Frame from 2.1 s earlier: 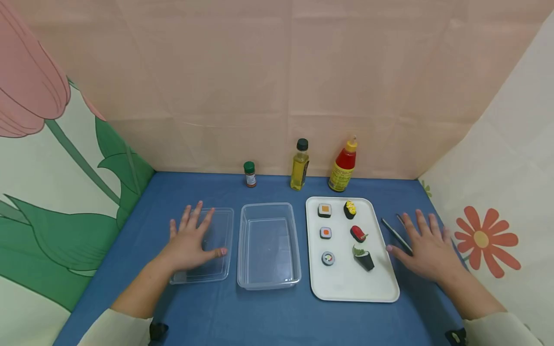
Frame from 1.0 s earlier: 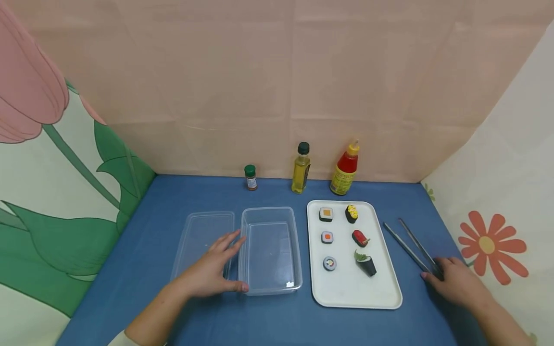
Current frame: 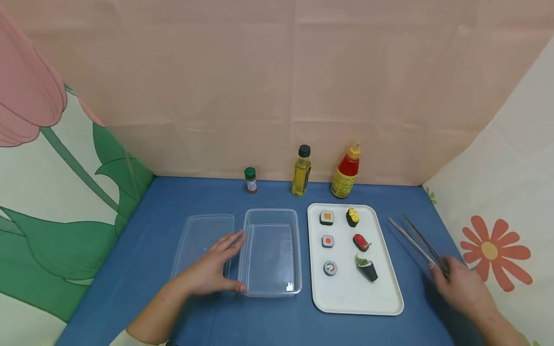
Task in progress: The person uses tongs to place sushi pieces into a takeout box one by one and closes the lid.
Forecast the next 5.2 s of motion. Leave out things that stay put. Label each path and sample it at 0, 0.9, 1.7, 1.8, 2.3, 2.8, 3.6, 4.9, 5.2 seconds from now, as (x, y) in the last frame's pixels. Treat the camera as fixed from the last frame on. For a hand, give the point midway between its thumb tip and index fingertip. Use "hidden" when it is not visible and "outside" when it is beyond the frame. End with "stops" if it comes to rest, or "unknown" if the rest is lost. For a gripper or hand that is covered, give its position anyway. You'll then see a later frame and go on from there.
metal tongs: (421, 246) (391, 233) (365, 234) (365, 233) (362, 231) (360, 230) (359, 231) (341, 227) (334, 227)
large square sushi roll with orange center: (326, 217) (326, 217) (326, 217) (326, 217) (326, 217) (327, 217) (326, 217) (303, 214) (294, 216)
right hand: (433, 263) (400, 250) (378, 246) (377, 246) (374, 242) (372, 240) (372, 241) (355, 239) (346, 239)

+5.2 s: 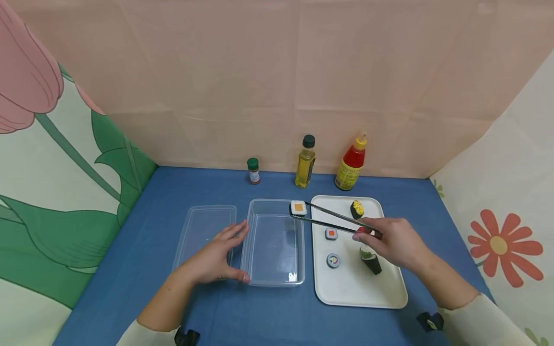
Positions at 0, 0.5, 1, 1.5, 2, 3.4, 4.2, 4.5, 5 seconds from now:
metal tongs: (339, 221) (323, 223) (313, 223) (309, 224) (299, 221) (295, 221) (308, 220) (317, 222) (334, 224)
large square sushi roll with orange center: (298, 209) (283, 214) (275, 216) (270, 219) (264, 219) stops
right hand: (351, 233) (336, 234) (325, 232) (318, 231) (308, 229) (303, 228) (319, 229) (329, 231) (346, 233)

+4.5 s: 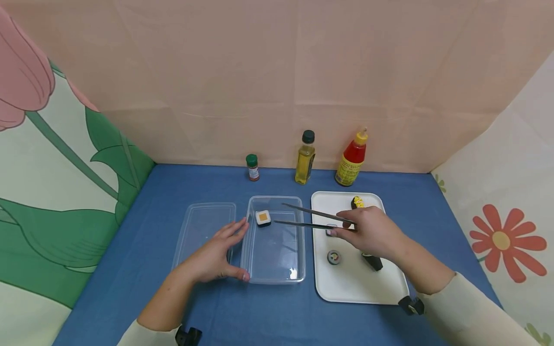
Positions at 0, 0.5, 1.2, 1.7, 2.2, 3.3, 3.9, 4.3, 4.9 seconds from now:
metal tongs: (317, 219) (335, 222) (355, 225) (366, 230) (374, 237) (374, 235) (368, 234) (363, 231) (347, 231)
small square sushi roll with red center: (331, 231) (331, 231) (331, 231) (331, 231) (331, 231) (331, 225) (321, 225) (314, 222) (300, 224)
right hand: (329, 229) (347, 230) (369, 237) (380, 241) (387, 247) (388, 245) (380, 244) (376, 241) (360, 240)

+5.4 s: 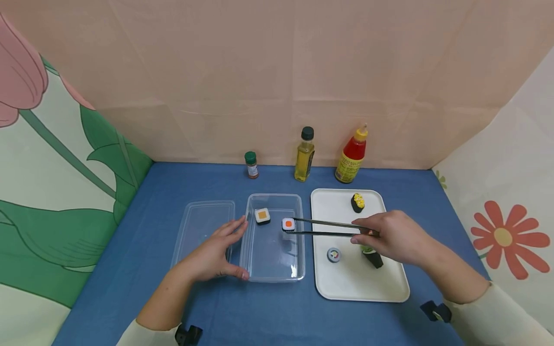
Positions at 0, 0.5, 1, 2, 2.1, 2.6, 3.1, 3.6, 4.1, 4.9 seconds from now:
metal tongs: (334, 229) (318, 233) (306, 234) (293, 233) (293, 234) (294, 232) (301, 232) (313, 234) (328, 234) (352, 234)
small square sushi roll with red center: (288, 225) (276, 231) (267, 235) (260, 236) stops
right hand: (347, 236) (332, 238) (318, 238) (306, 238) (306, 238) (307, 236) (316, 236) (328, 239) (343, 240) (366, 245)

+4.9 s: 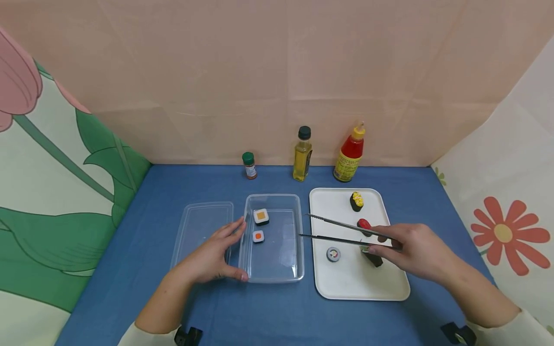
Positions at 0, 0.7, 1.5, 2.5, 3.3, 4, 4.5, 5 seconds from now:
metal tongs: (351, 234) (368, 244) (379, 256) (378, 255) (374, 249) (366, 245) (353, 244) (334, 243)
round sushi roll with multicolored filling: (333, 254) (333, 254) (333, 254) (329, 250) (323, 243) (312, 239) (298, 241) (285, 244)
right hand: (365, 244) (384, 253) (394, 263) (390, 263) (388, 258) (380, 252) (364, 251) (350, 250)

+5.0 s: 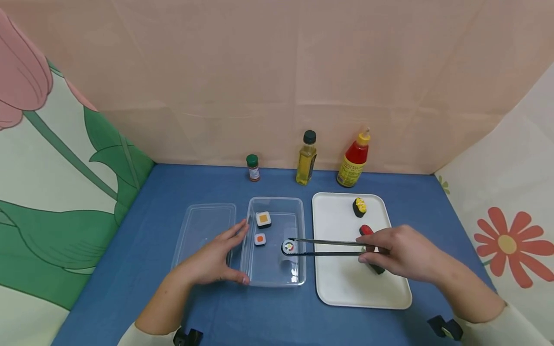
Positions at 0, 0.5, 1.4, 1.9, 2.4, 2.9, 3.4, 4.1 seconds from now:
metal tongs: (338, 248) (323, 249) (298, 258) (293, 255) (292, 254) (298, 251) (312, 252) (326, 250)
round sushi roll with multicolored filling: (288, 247) (277, 250) (260, 264) stops
right hand: (353, 255) (339, 253) (313, 258) (306, 256) (305, 255) (313, 253) (329, 256) (344, 254)

